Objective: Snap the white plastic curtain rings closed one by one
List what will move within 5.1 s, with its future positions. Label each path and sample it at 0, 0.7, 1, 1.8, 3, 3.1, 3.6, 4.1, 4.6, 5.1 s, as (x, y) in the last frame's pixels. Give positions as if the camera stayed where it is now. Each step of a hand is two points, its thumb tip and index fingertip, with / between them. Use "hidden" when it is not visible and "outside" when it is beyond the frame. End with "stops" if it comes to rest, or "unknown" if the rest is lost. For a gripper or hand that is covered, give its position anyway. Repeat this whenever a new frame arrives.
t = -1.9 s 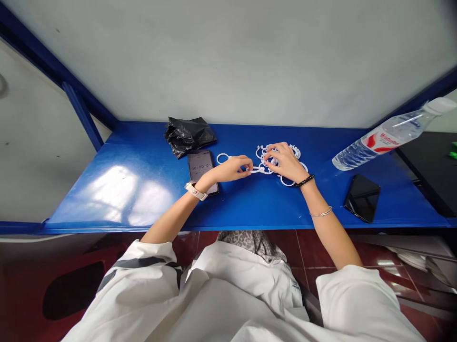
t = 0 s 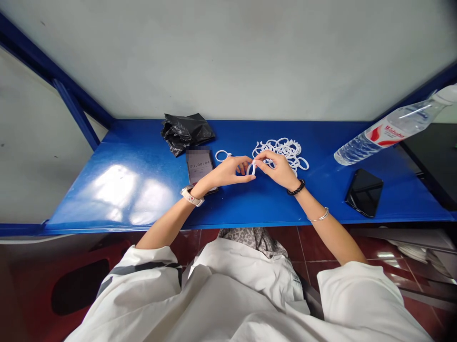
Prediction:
white plastic curtain ring: (251, 168) (252, 166) (251, 166) (251, 166) (246, 166) (242, 162) (224, 156) (225, 157) stops
white plastic curtain ring: hidden hidden hidden hidden hidden hidden hidden (277, 156) (281, 151) (282, 146)
left hand: (257, 178)/(254, 169) (262, 172)/(255, 166) (264, 170)/(250, 171) (264, 170)/(252, 174) (254, 169)/(251, 162) (249, 165)/(245, 156) (226, 160)/(223, 155) (228, 162)/(225, 154) (230, 165)/(229, 154) (226, 162)/(230, 154)
right hand: (254, 160)/(254, 164) (254, 160)/(255, 161) (254, 161)/(254, 162) (255, 162)/(258, 165) (255, 158)/(255, 163) (257, 154)/(257, 159) (274, 154)/(274, 157) (270, 159)/(273, 162) (274, 152)/(275, 155) (282, 148)/(280, 150)

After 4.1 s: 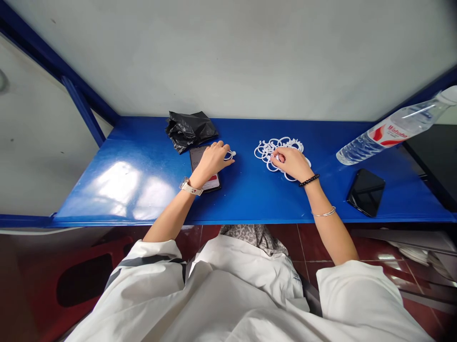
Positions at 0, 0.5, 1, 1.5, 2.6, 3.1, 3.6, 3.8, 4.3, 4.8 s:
white plastic curtain ring: (279, 155) (283, 150) (284, 145) (284, 145) (255, 165) (256, 166) (255, 168) (256, 164) (253, 158) (253, 158)
left hand: (230, 160)/(227, 153) (232, 163)/(231, 153) (228, 161)/(232, 152) (233, 158)/(236, 151) (264, 173)/(258, 163) (260, 155)/(262, 173) (263, 155)/(260, 165) (266, 173)/(262, 160) (259, 169)/(262, 151) (260, 168)/(262, 152)
right hand: (272, 158)/(274, 161) (276, 151)/(277, 154) (284, 147)/(282, 149) (281, 147)/(281, 150) (260, 164)/(254, 162) (263, 162)/(261, 159) (261, 161)/(259, 160) (263, 157)/(262, 157) stops

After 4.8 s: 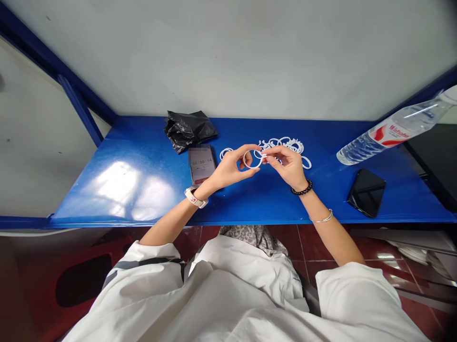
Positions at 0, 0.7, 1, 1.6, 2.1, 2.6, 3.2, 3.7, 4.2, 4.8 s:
white plastic curtain ring: (253, 159) (253, 159) (253, 160) (253, 163) (254, 163) (253, 163) (250, 161) (233, 155) stops
left hand: (260, 168)/(262, 152) (259, 167)/(260, 151) (261, 168)/(261, 153) (262, 170)/(261, 156) (262, 171)/(261, 156) (261, 170)/(260, 156) (256, 169)/(258, 156) (233, 160)/(232, 150) (229, 160)/(227, 154) (230, 158)/(228, 150)
right hand: (264, 157)/(261, 156) (264, 158)/(262, 158) (264, 158)/(262, 158) (262, 162)/(262, 162) (262, 163)/(265, 167) (261, 162)/(262, 163) (260, 161)/(259, 162) (263, 161)/(260, 162) (266, 161)/(261, 162) (270, 158)/(263, 159)

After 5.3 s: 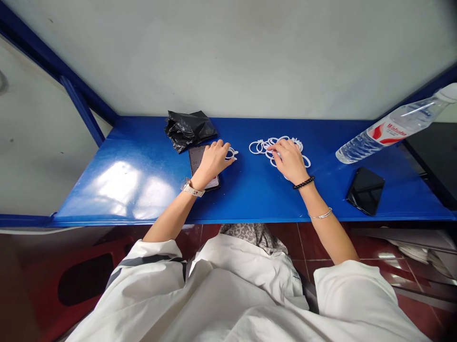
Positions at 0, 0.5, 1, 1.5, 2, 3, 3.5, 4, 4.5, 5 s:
white plastic curtain ring: (271, 152) (259, 150) (258, 151) (262, 159) (261, 162) (261, 161) (262, 162) (261, 162) (248, 154) (237, 153)
left hand: (231, 159)/(228, 150) (247, 156)/(247, 146) (256, 150)/(252, 151) (260, 157)/(254, 160) (260, 160)/(253, 164) (250, 159)/(247, 165) (250, 160)/(247, 166) (252, 162)/(248, 166) (241, 155)/(238, 160) (233, 155)/(230, 159)
right hand: (274, 151)/(266, 151) (265, 154)/(257, 156) (264, 157)/(259, 159) (262, 159)/(258, 155) (252, 169)/(251, 157) (251, 170)/(254, 155) (252, 168)/(255, 158) (253, 169)/(254, 158) (254, 163)/(251, 151) (260, 162)/(254, 157)

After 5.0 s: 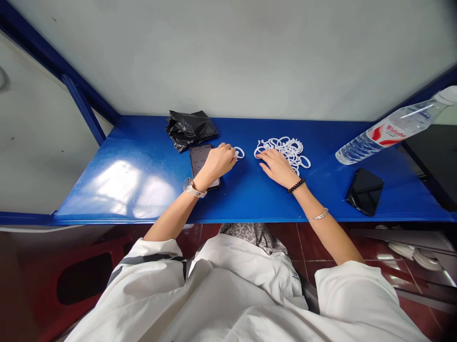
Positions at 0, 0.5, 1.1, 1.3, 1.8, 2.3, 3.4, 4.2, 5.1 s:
white plastic curtain ring: (261, 151) (256, 156) (253, 151) (257, 154) (251, 156) (252, 159) (257, 164) stops
left hand: (233, 155)/(230, 159) (241, 152)/(238, 156) (258, 152)/(255, 161) (263, 160)/(252, 160) (253, 162)/(255, 150) (253, 162)/(255, 159) (254, 165)/(254, 167) (255, 165)/(252, 173) (252, 164)/(254, 170)
right hand: (261, 163)/(254, 157) (259, 160)/(258, 164) (258, 161)/(254, 164) (256, 164)/(253, 167) (263, 153)/(262, 162) (262, 154)/(261, 167) (258, 158)/(266, 169) (257, 159)/(263, 171) (259, 159)/(262, 170)

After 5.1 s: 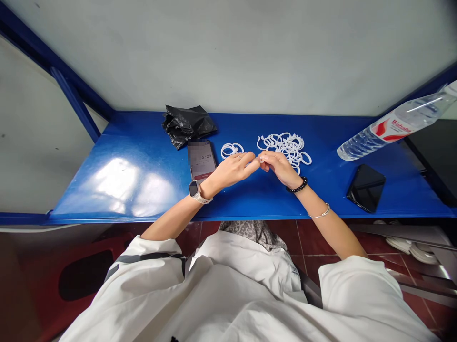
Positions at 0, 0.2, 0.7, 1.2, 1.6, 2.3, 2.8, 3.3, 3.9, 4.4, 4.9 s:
white plastic curtain ring: (258, 161) (258, 161) (258, 161) (256, 158) (257, 152) (237, 152) (237, 153) (234, 149) stops
white plastic curtain ring: hidden hidden hidden hidden hidden (263, 144) (263, 153) (270, 144) (268, 145) (268, 148) (267, 154)
left hand: (252, 161)/(254, 167) (252, 161)/(253, 170) (252, 161)/(250, 173) (253, 159)/(257, 156) (256, 155)/(255, 147) (236, 150)/(231, 155) (237, 151)/(232, 152) (248, 160)/(245, 162) (248, 161)/(245, 164) (248, 161)/(247, 160) (260, 165)/(261, 156)
right hand: (259, 156)/(262, 167) (259, 156)/(262, 167) (258, 158)/(261, 168) (259, 154)/(266, 167) (265, 149)/(271, 161) (261, 156)/(256, 145) (265, 158)/(262, 159) (273, 146)/(272, 147) (273, 144)/(271, 145) (273, 142)/(271, 145) (268, 143)/(267, 148)

